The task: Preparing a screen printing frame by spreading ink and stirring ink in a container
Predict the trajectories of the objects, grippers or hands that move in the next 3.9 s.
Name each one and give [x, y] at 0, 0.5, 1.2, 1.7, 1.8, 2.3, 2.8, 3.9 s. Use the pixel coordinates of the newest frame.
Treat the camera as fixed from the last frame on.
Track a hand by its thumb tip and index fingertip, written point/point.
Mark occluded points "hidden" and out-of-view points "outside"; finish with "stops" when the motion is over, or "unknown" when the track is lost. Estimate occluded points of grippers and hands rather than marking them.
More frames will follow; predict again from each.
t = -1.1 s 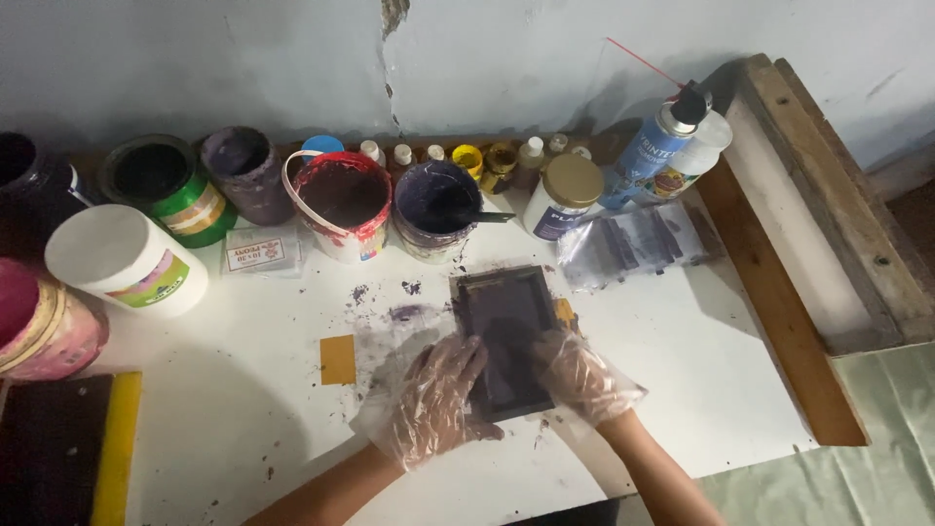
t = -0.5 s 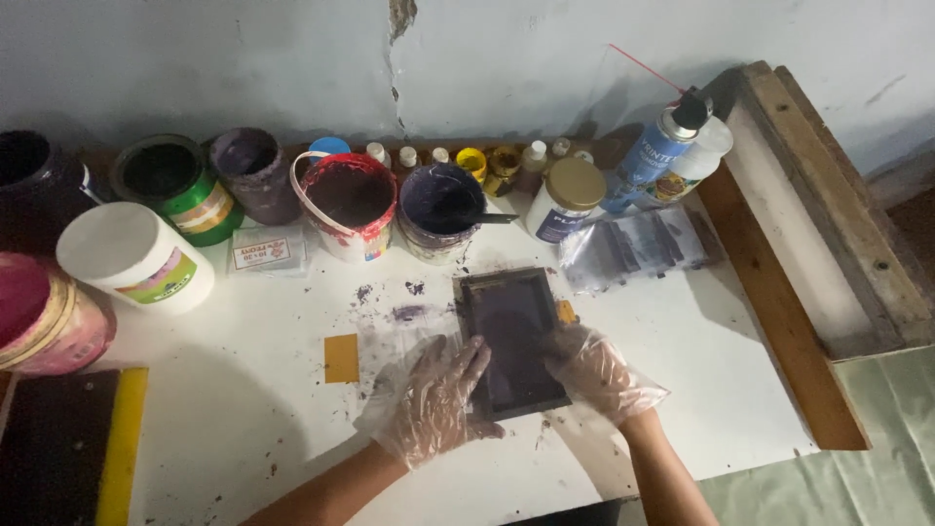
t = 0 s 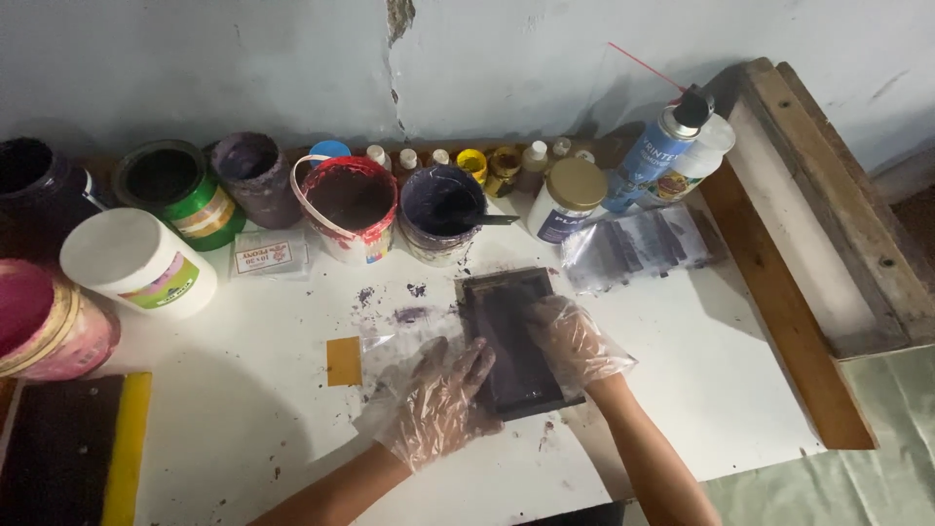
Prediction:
small dark ink-stained wiping pad: [539, 320] [548, 352] [544, 336] [573, 368] [572, 371] [557, 360] [550, 346] [534, 328]
right hand: [533, 322]/[524, 315] [549, 364]/[536, 344] [546, 346]/[532, 327] [565, 380]/[555, 364] [564, 380]/[557, 363] [549, 363]/[546, 358] [534, 342]/[531, 341] [527, 328]/[527, 327]

